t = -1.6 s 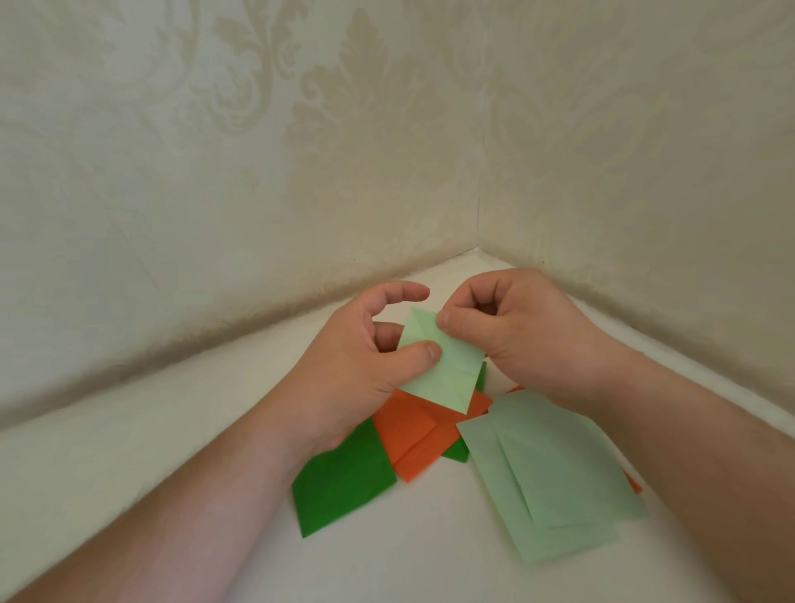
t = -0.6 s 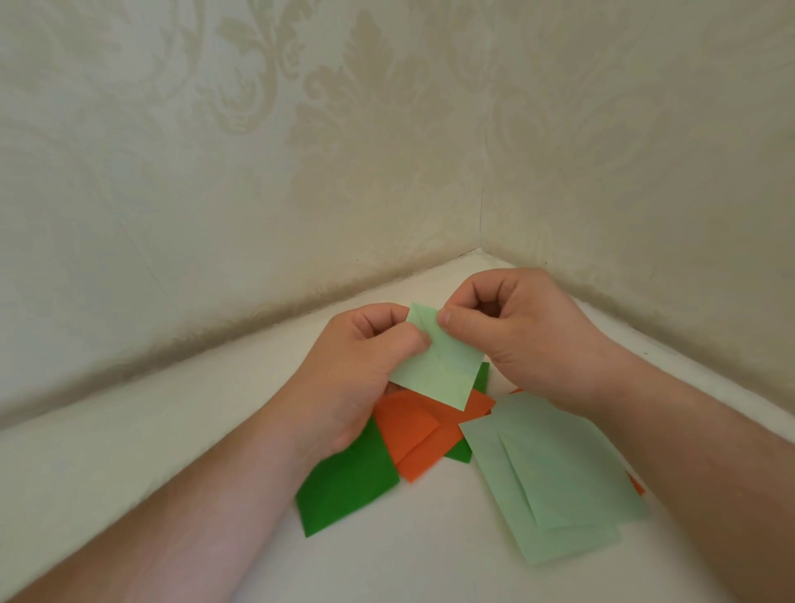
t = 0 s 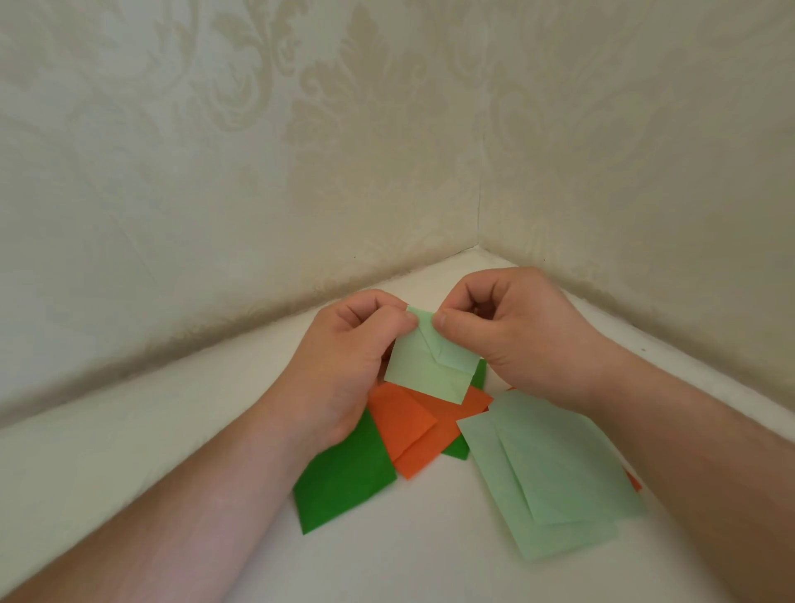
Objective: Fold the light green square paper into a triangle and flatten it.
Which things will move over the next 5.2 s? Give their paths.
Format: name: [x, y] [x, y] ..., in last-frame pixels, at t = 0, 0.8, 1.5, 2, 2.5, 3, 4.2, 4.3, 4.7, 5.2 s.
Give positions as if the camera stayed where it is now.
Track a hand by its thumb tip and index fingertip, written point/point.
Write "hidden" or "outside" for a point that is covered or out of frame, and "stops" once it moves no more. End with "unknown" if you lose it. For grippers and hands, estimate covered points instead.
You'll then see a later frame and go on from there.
small light green paper: [434, 356] [425, 318] [443, 297] [455, 294] [431, 294] [455, 320] [434, 327] [434, 324] [433, 317] [428, 310]
left hand: [412, 322]/[413, 329] [410, 322]/[405, 306] [413, 315]/[435, 310] [432, 333]/[438, 312] [405, 320]/[417, 310] [436, 326]/[435, 317] [414, 325]/[416, 325] [412, 322]/[417, 323] [408, 314]/[414, 319] [400, 307]/[404, 308]
right hand: [438, 316]/[447, 337] [439, 294]/[436, 254] [430, 309]/[443, 304] [441, 296]/[457, 272] [434, 315]/[433, 298] [440, 318]/[438, 319] [443, 320]/[443, 326] [444, 318]/[444, 324] [448, 308]/[450, 313] [449, 304]/[450, 310]

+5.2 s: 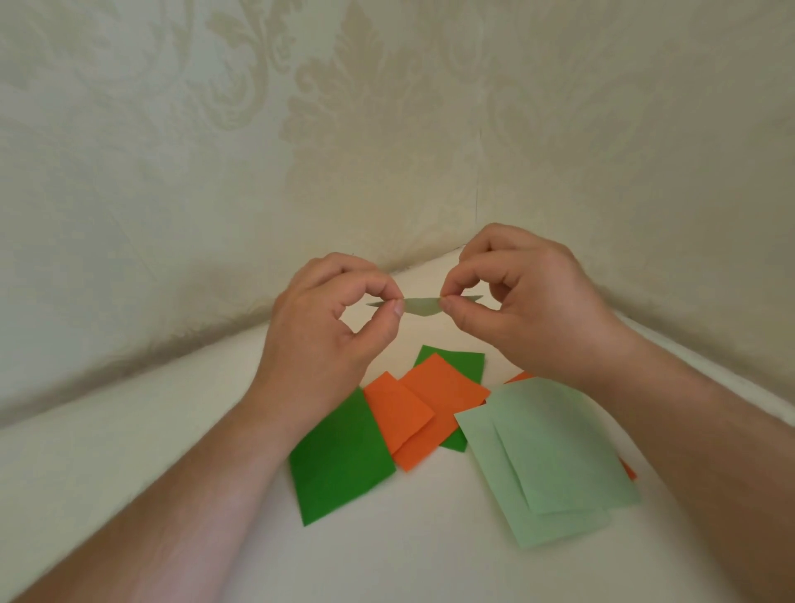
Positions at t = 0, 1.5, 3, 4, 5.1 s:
small light green paper: [425, 305] [421, 298] [409, 326] [434, 304] [428, 336]
left hand: [397, 302]/[401, 303] [374, 288]/[385, 287] [412, 313]/[415, 318] [399, 306]/[418, 298] [419, 330]/[418, 330]
right hand: [446, 299]/[447, 305] [464, 287]/[463, 285] [429, 311]/[428, 313] [453, 270]/[457, 281] [436, 331]/[437, 336]

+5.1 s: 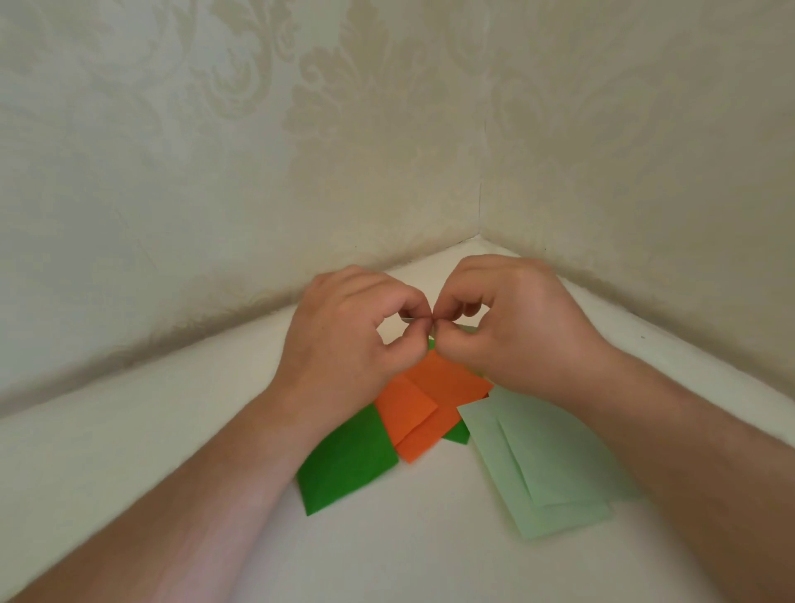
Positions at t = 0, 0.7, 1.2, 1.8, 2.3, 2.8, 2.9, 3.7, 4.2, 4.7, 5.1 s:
small light green paper: [432, 328] [395, 278] [427, 267] [427, 327] [426, 334] [416, 315] [419, 317] [450, 313] [443, 322] [436, 320] [437, 324]
left hand: [423, 322]/[422, 323] [368, 278]/[373, 282] [448, 325]/[426, 319] [425, 319]/[428, 309] [423, 324]/[422, 322] [407, 311]/[406, 315] [408, 311]/[409, 317] [423, 302]/[424, 301] [415, 317]/[417, 318] [426, 322]/[423, 322] [407, 325]/[410, 330]
right hand: [440, 323]/[441, 329] [495, 279]/[500, 284] [439, 298]/[440, 313] [440, 309]/[427, 316] [432, 323]/[431, 328] [464, 311]/[461, 315] [464, 314]/[465, 316] [456, 295]/[457, 303] [450, 318]/[449, 321] [438, 317]/[436, 325] [451, 318]/[446, 328]

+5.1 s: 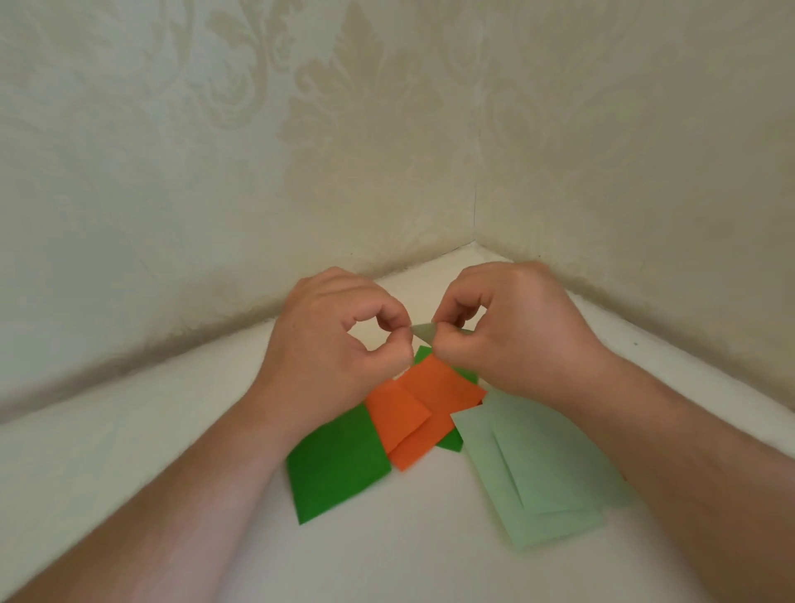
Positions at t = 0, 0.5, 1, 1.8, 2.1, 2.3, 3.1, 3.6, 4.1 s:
small light green paper: [430, 332] [417, 288] [426, 310] [426, 330] [454, 281] [460, 277] [410, 293] [427, 298] [444, 320]
left hand: [400, 333]/[402, 338] [367, 290]/[367, 300] [377, 297]/[376, 312] [410, 318]/[410, 325] [417, 334]/[419, 344] [390, 311]/[394, 325] [393, 291]/[396, 280] [404, 311]/[408, 282] [429, 329]/[425, 300]
right hand: [444, 326]/[439, 335] [478, 279]/[467, 278] [443, 301]/[461, 333] [429, 300]/[431, 314] [462, 250]/[464, 261] [472, 253]/[472, 261] [429, 297]/[431, 306] [445, 275]/[448, 300] [431, 312]/[417, 317]

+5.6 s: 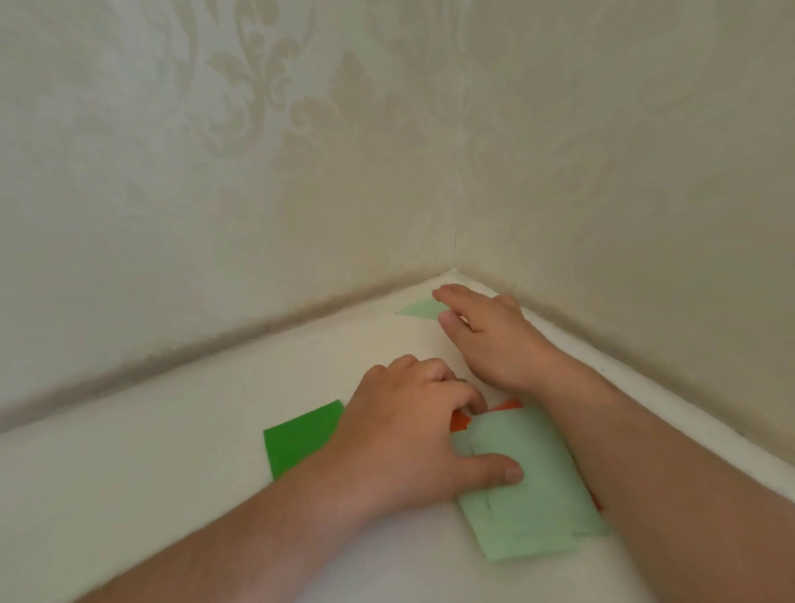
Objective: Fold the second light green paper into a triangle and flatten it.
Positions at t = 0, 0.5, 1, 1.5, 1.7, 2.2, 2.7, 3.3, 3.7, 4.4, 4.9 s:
larger light green paper: [537, 472] [525, 464] [409, 289] [396, 299] [398, 303] [415, 302] [414, 302] [384, 287] [420, 284] [406, 305] [418, 297]
left hand: [528, 466]/[488, 405] [486, 424]/[487, 384] [376, 309]/[372, 291] [372, 339]/[377, 299] [363, 331]/[378, 303] [381, 334]/[396, 310] [381, 321]/[374, 310] [353, 296]/[346, 282] [355, 347]/[365, 288] [379, 313]/[388, 303] [397, 334]/[403, 312]
right hand: [440, 313]/[429, 308] [478, 275]/[461, 295] [431, 322]/[421, 282] [442, 318]/[434, 286] [435, 321]/[437, 289] [451, 306]/[433, 277] [446, 292]/[439, 279] [434, 331]/[422, 241] [437, 316]/[421, 278] [427, 333]/[413, 318] [426, 332]/[421, 325]

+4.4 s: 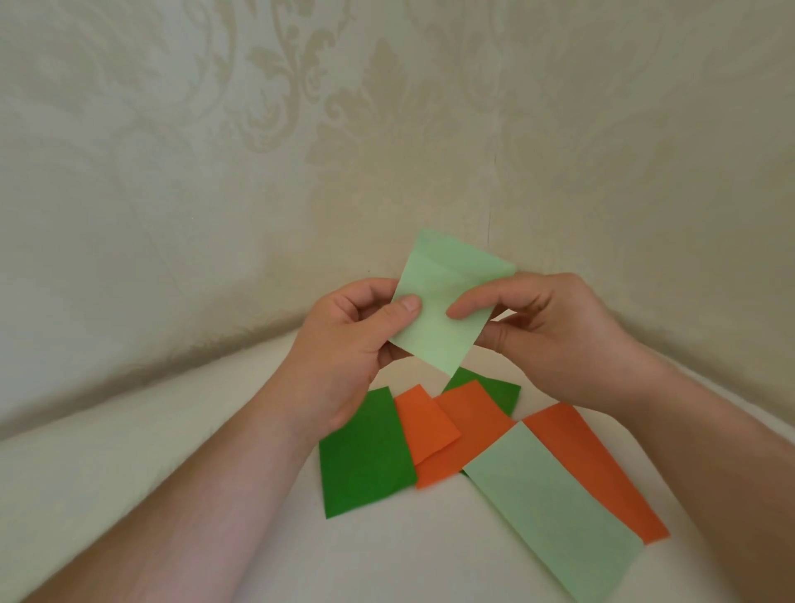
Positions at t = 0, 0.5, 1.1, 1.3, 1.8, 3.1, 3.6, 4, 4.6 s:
larger light green paper: [447, 298] [460, 289] [470, 310] [469, 313] [454, 327] [471, 322] [471, 312] [463, 298] [470, 294]
left hand: [417, 307]/[425, 296] [434, 328]/[440, 305] [440, 338]/[467, 302] [434, 321]/[450, 303] [413, 298]/[411, 285] [428, 317]/[458, 304] [441, 323]/[455, 310] [433, 318]/[442, 296] [432, 322]/[452, 305]
right hand: [466, 327]/[453, 312] [467, 326]/[462, 319] [456, 326]/[482, 339] [456, 335]/[472, 332] [458, 372]/[427, 327] [446, 331]/[465, 331] [449, 319]/[470, 322] [459, 310]/[488, 222] [477, 305]/[470, 258]

